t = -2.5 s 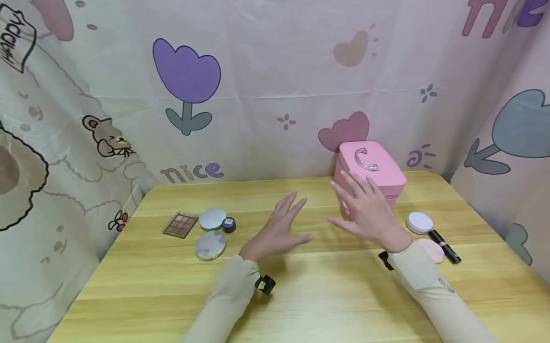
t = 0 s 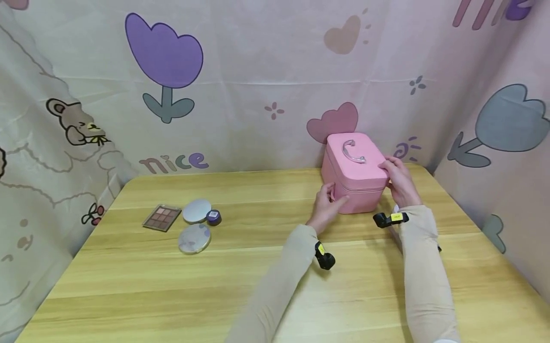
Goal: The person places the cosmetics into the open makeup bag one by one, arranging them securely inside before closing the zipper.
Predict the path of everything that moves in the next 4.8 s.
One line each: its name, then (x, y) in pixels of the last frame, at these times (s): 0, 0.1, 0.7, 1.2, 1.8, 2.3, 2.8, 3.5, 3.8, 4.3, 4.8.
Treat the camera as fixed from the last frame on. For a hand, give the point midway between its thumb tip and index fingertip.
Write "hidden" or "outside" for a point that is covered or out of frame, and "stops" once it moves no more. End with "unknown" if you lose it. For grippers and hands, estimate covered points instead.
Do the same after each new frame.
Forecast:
pink makeup case: (354, 176) (354, 176) (344, 184) (333, 191) (308, 198) (289, 208) (283, 212) (282, 213) (281, 213) stops
left hand: (338, 190) (338, 189) (323, 196) (309, 202) (280, 208) (260, 222) (253, 227) (252, 225) (253, 228) stops
right hand: (376, 159) (376, 159) (364, 169) (353, 175) (329, 183) (311, 196) (305, 199) (307, 190) (280, 197) (250, 219) (256, 220)

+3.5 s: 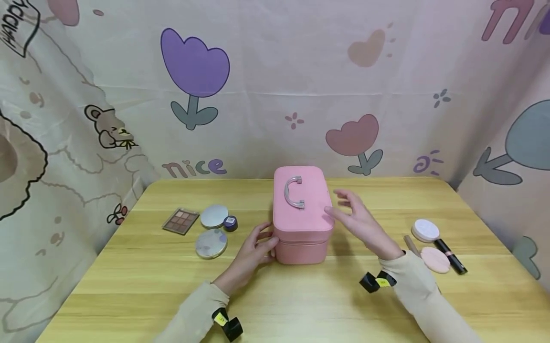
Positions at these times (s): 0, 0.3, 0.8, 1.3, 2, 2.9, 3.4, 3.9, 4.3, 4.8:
right hand: (326, 199) (300, 204) (269, 226) (274, 227) (276, 223) (326, 185) (358, 183) (376, 193) (385, 205) (387, 207)

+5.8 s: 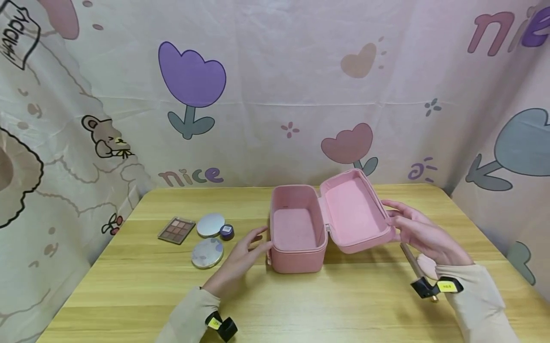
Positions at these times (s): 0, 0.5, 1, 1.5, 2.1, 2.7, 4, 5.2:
left hand: (263, 236) (243, 230) (213, 234) (184, 236) (184, 239) (194, 244) (201, 257) (203, 256)

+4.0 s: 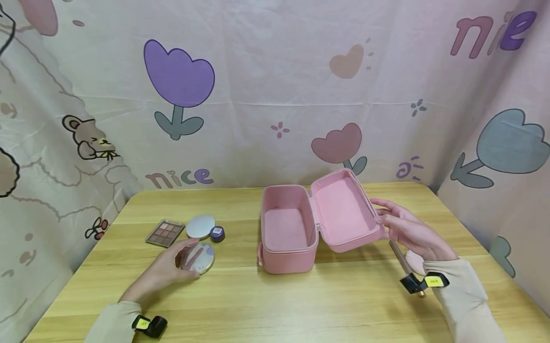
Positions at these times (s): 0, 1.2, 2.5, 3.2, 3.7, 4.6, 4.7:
round marbled compact: (198, 259) (200, 259) (224, 253) (238, 252) (248, 246) (270, 226) (272, 226)
left hand: (191, 259) (193, 258) (218, 255) (230, 255) (242, 248) (264, 230) (267, 230)

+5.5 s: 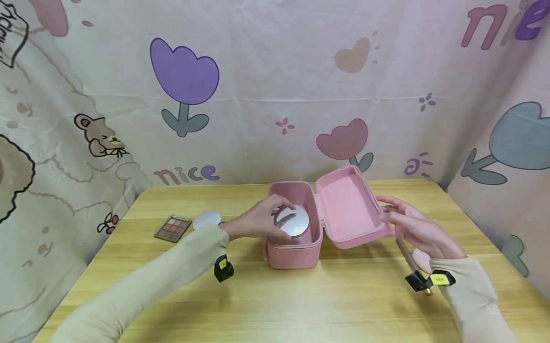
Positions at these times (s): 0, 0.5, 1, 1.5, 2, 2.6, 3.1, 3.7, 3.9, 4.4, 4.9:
round marbled compact: (292, 221) (299, 225) (303, 227) (305, 228) (298, 242) stops
left hand: (287, 226) (294, 228) (296, 230) (298, 231) (297, 212) (291, 212) (277, 218) (264, 225) (256, 228) (238, 220) (197, 202)

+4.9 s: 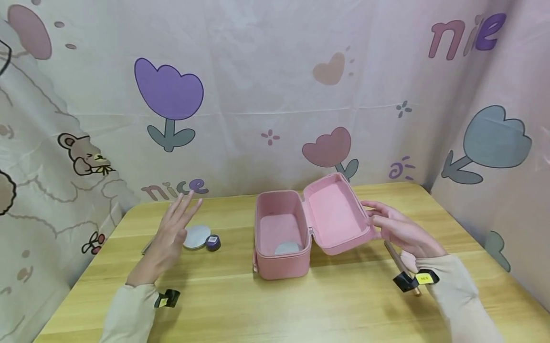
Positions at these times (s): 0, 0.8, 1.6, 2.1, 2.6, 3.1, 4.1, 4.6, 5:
left hand: (184, 214) (150, 203) (162, 213) (164, 215) (171, 217) (188, 223) (189, 234) stops

